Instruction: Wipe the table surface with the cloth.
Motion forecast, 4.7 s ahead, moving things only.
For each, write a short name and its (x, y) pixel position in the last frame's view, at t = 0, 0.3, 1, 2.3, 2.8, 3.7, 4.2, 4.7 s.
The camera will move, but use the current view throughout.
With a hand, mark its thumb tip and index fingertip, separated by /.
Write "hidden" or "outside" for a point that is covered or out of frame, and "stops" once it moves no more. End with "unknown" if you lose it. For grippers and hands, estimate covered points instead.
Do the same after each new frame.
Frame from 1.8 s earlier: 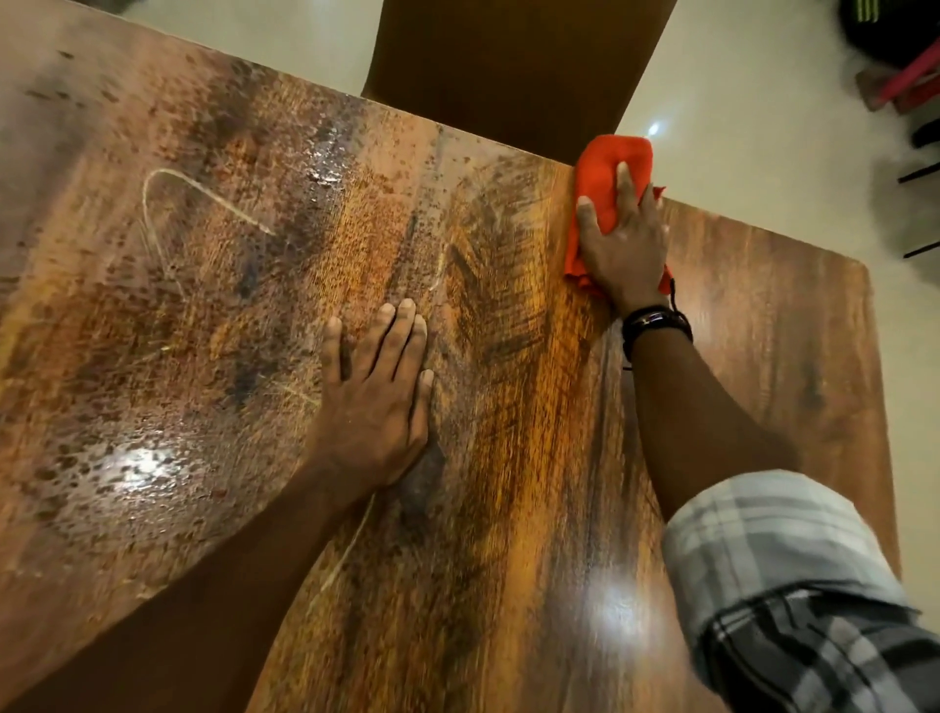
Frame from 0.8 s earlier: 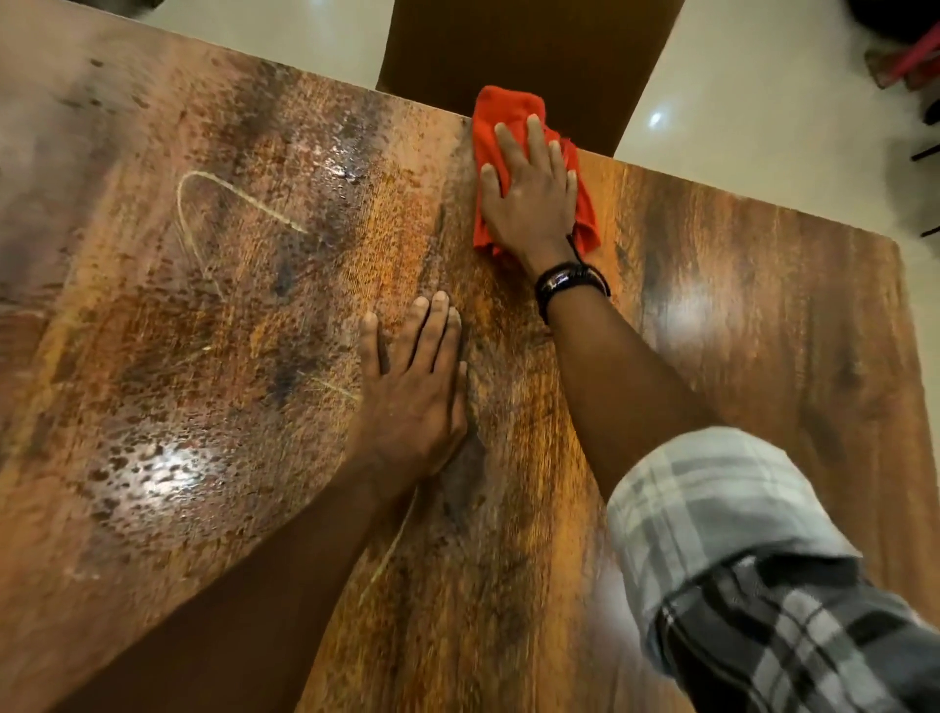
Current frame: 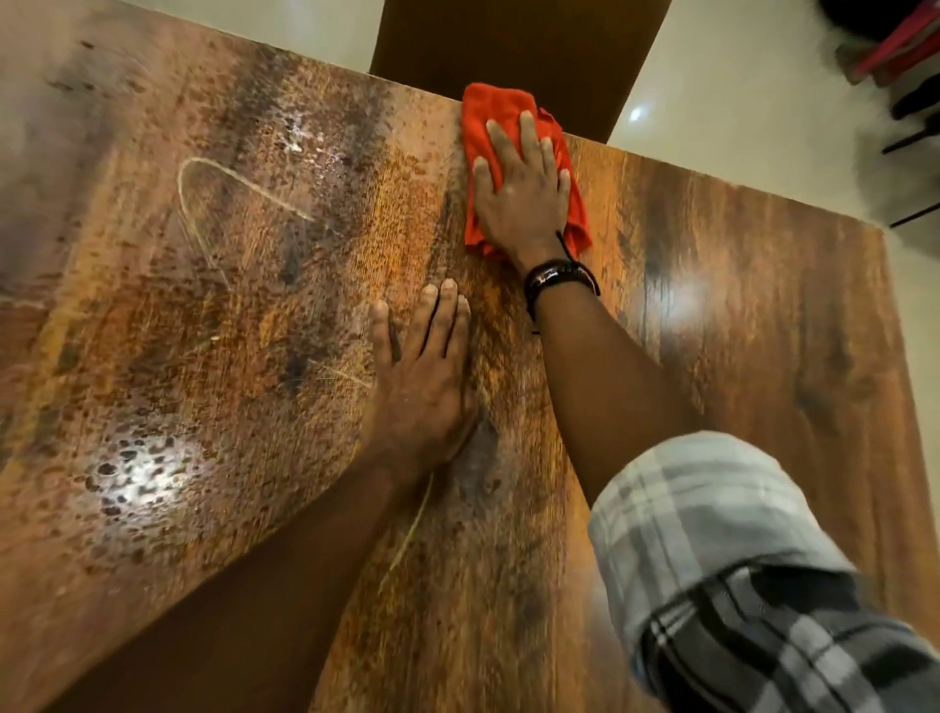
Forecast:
red cloth: (521, 171) (537, 379) (550, 302) outside (477, 400) outside (408, 668) (443, 445)
left hand: (470, 365)/(456, 294) (468, 361)/(456, 299) (460, 364)/(454, 297) (321, 627)/(323, 543) (319, 626)/(323, 540) (321, 632)/(327, 546) (311, 645)/(329, 545) (303, 612)/(324, 534)
right hand: (480, 161)/(496, 125) (489, 385)/(507, 332) (508, 297)/(524, 253) outside/(449, 692) (426, 392)/(454, 344) outside (349, 652)/(397, 585) (388, 447)/(421, 389)

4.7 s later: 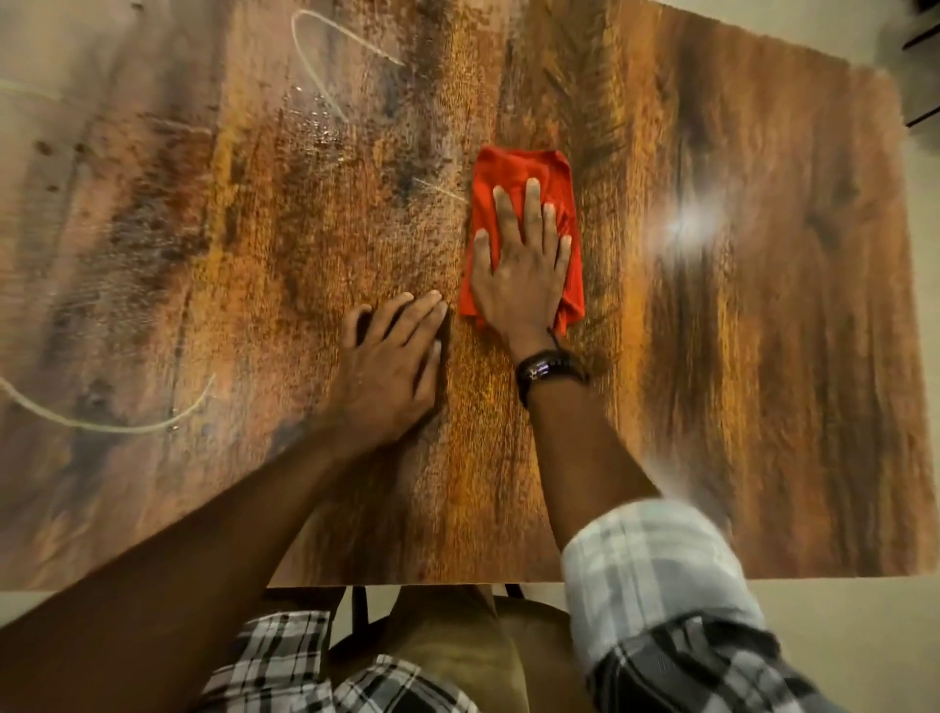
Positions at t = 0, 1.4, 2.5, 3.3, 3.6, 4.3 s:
red cloth: (523, 238) (461, 249) (570, 3) (481, 369) (467, 180) (465, 493)
left hand: (434, 346)/(440, 302) (391, 205)/(374, 145) (390, 199)/(378, 152) (392, 203)/(379, 148) (389, 197)/(381, 148) (344, 432)/(361, 379)
right hand: (482, 238)/(503, 196) (426, 270)/(430, 215) outside (446, 372)/(465, 316) (425, 183)/(448, 136) (424, 500)/(448, 442)

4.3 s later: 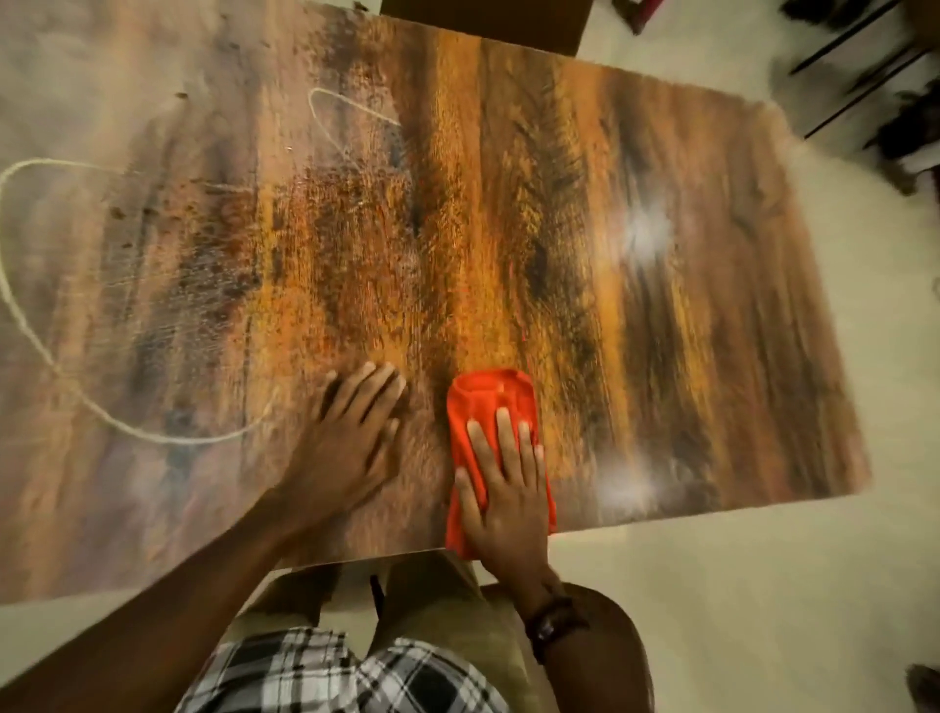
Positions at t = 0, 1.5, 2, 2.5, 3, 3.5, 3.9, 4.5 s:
red cloth: (496, 460) (416, 406) (423, 280) (407, 192) (455, 174) (385, 73) (384, 204) (363, 57)
left hand: (392, 421)/(397, 379) (330, 402)/(326, 370) (327, 246)/(306, 209) (324, 243)/(304, 207) (314, 213)/(283, 171) stops
right hand: (464, 470)/(476, 421) (382, 414)/(400, 367) (389, 281)/(406, 238) (375, 192)/(390, 153) (430, 170)/(446, 140) (353, 64)/(367, 30) (354, 201)/(359, 159) (332, 47)/(345, 17)

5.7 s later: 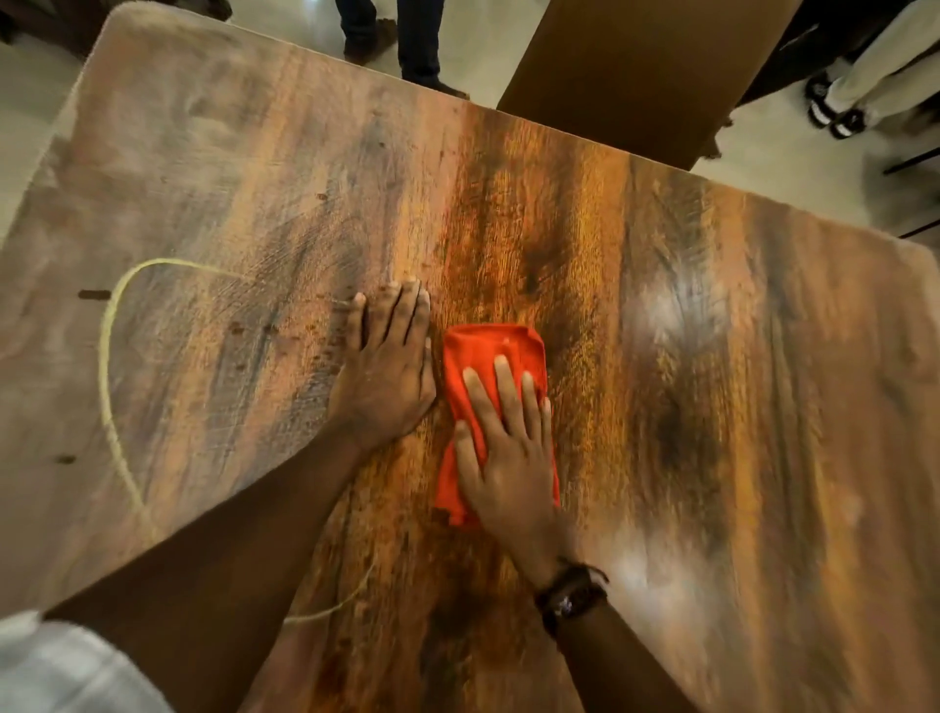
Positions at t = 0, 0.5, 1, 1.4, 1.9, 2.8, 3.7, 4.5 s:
red cloth: (495, 423) (493, 232) (483, 463) (475, 481) (461, 535) (429, 588) (351, 693) (340, 698)
left hand: (428, 345)/(417, 298) (429, 343)/(420, 295) (424, 361)/(420, 321) (359, 514)/(361, 453) (360, 511)/(362, 452) (360, 514)/(366, 454) (310, 456)/(316, 401) (304, 414)/(296, 383)
right hand: (464, 428)/(473, 370) (459, 222)/(475, 187) (443, 462)/(459, 408) (438, 476)/(455, 421) (425, 536)/(445, 474) (387, 588)/(408, 521) (296, 686)/(326, 608) (294, 700)/(321, 625)

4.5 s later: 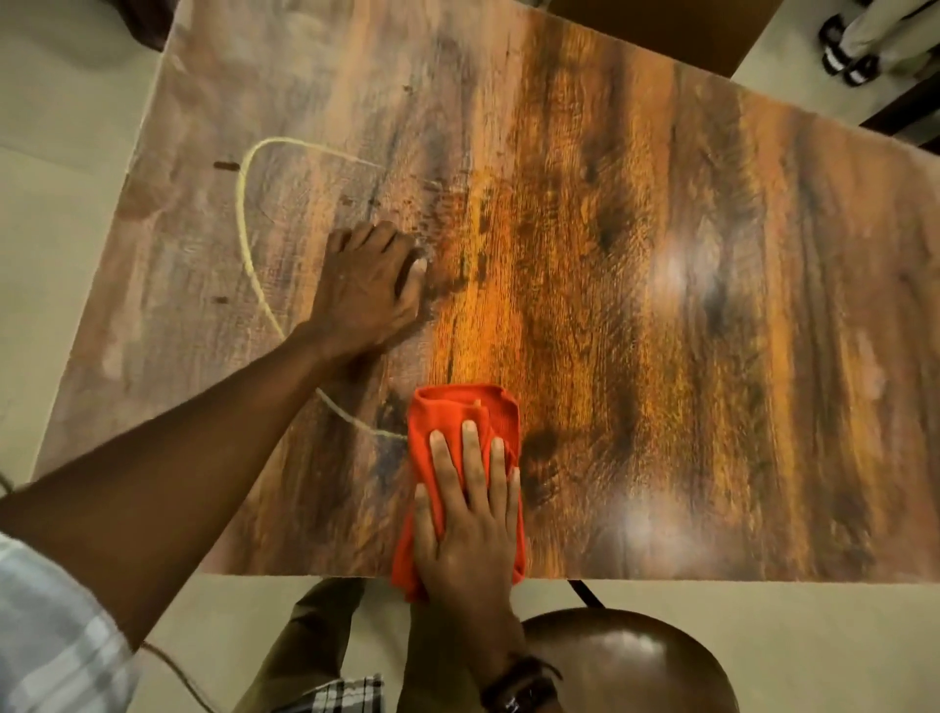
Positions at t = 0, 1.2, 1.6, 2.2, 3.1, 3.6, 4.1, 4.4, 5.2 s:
red cloth: (463, 488) (514, 284) (538, 61) (491, 212) (483, 210) (491, 59) (474, 239) (471, 288) (464, 414)
left hand: (417, 265)/(401, 247) (413, 173)/(393, 132) (421, 170)/(405, 126) (414, 167)/(400, 131) (413, 165)/(401, 134) (411, 162)/(402, 129) (410, 166)/(401, 130) (413, 164)/(403, 128) (391, 285)/(384, 240)
right hand: (424, 491)/(442, 434) (486, 284)/(502, 238) (514, 40)/(532, 15) (458, 210)/(465, 168) (453, 207)/(465, 164) (461, 45)/(475, 10) (441, 240)/(456, 194) (436, 286)/(450, 238) (428, 421)/(447, 369)

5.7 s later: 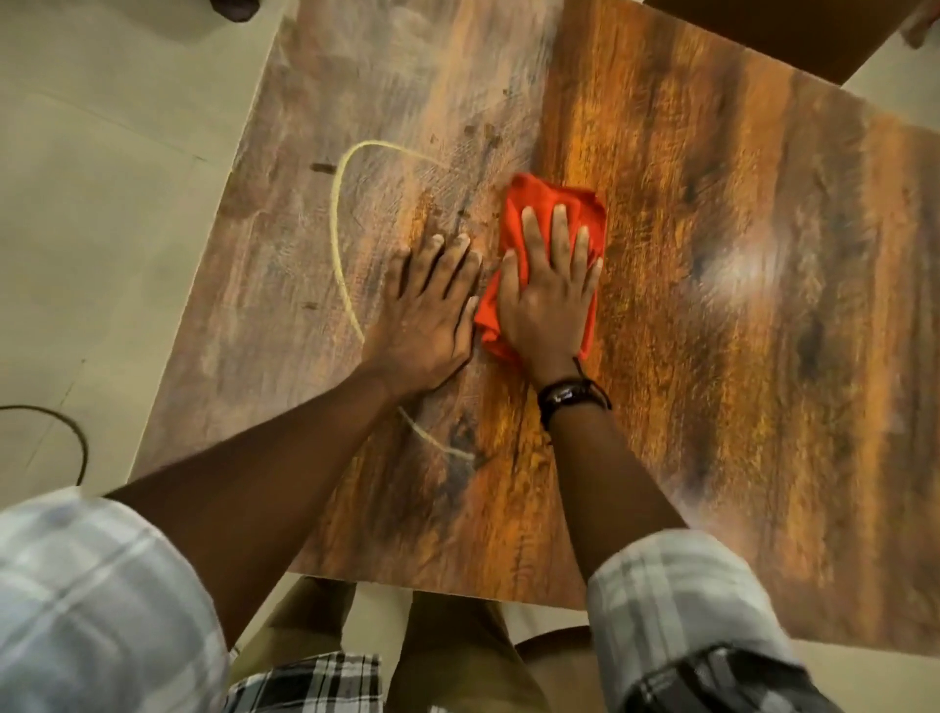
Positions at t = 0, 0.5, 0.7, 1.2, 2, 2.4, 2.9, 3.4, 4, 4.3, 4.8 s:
red cloth: (545, 269) (510, 490) (518, 461) (528, 343) (510, 268) (496, 332) (533, 192) (523, 161) (554, 9) (498, 109) (514, 104)
left hand: (470, 302)/(467, 254) (466, 306)/(467, 260) (465, 304)/(465, 257) (462, 311)/(469, 258) (421, 249)/(420, 202) (428, 212)/(410, 200) (436, 195)/(420, 140) (427, 185)/(412, 138) (423, 178)/(410, 132) stops
right hand: (510, 264)/(530, 221) (473, 494)/(499, 439) (479, 454)/(505, 402) (492, 334)/(519, 291) (473, 261)/(498, 218) (461, 328)/(486, 278) (498, 181)/(520, 138) (489, 155)/(508, 109) outside (464, 102)/(481, 56) (482, 88)/(504, 49)

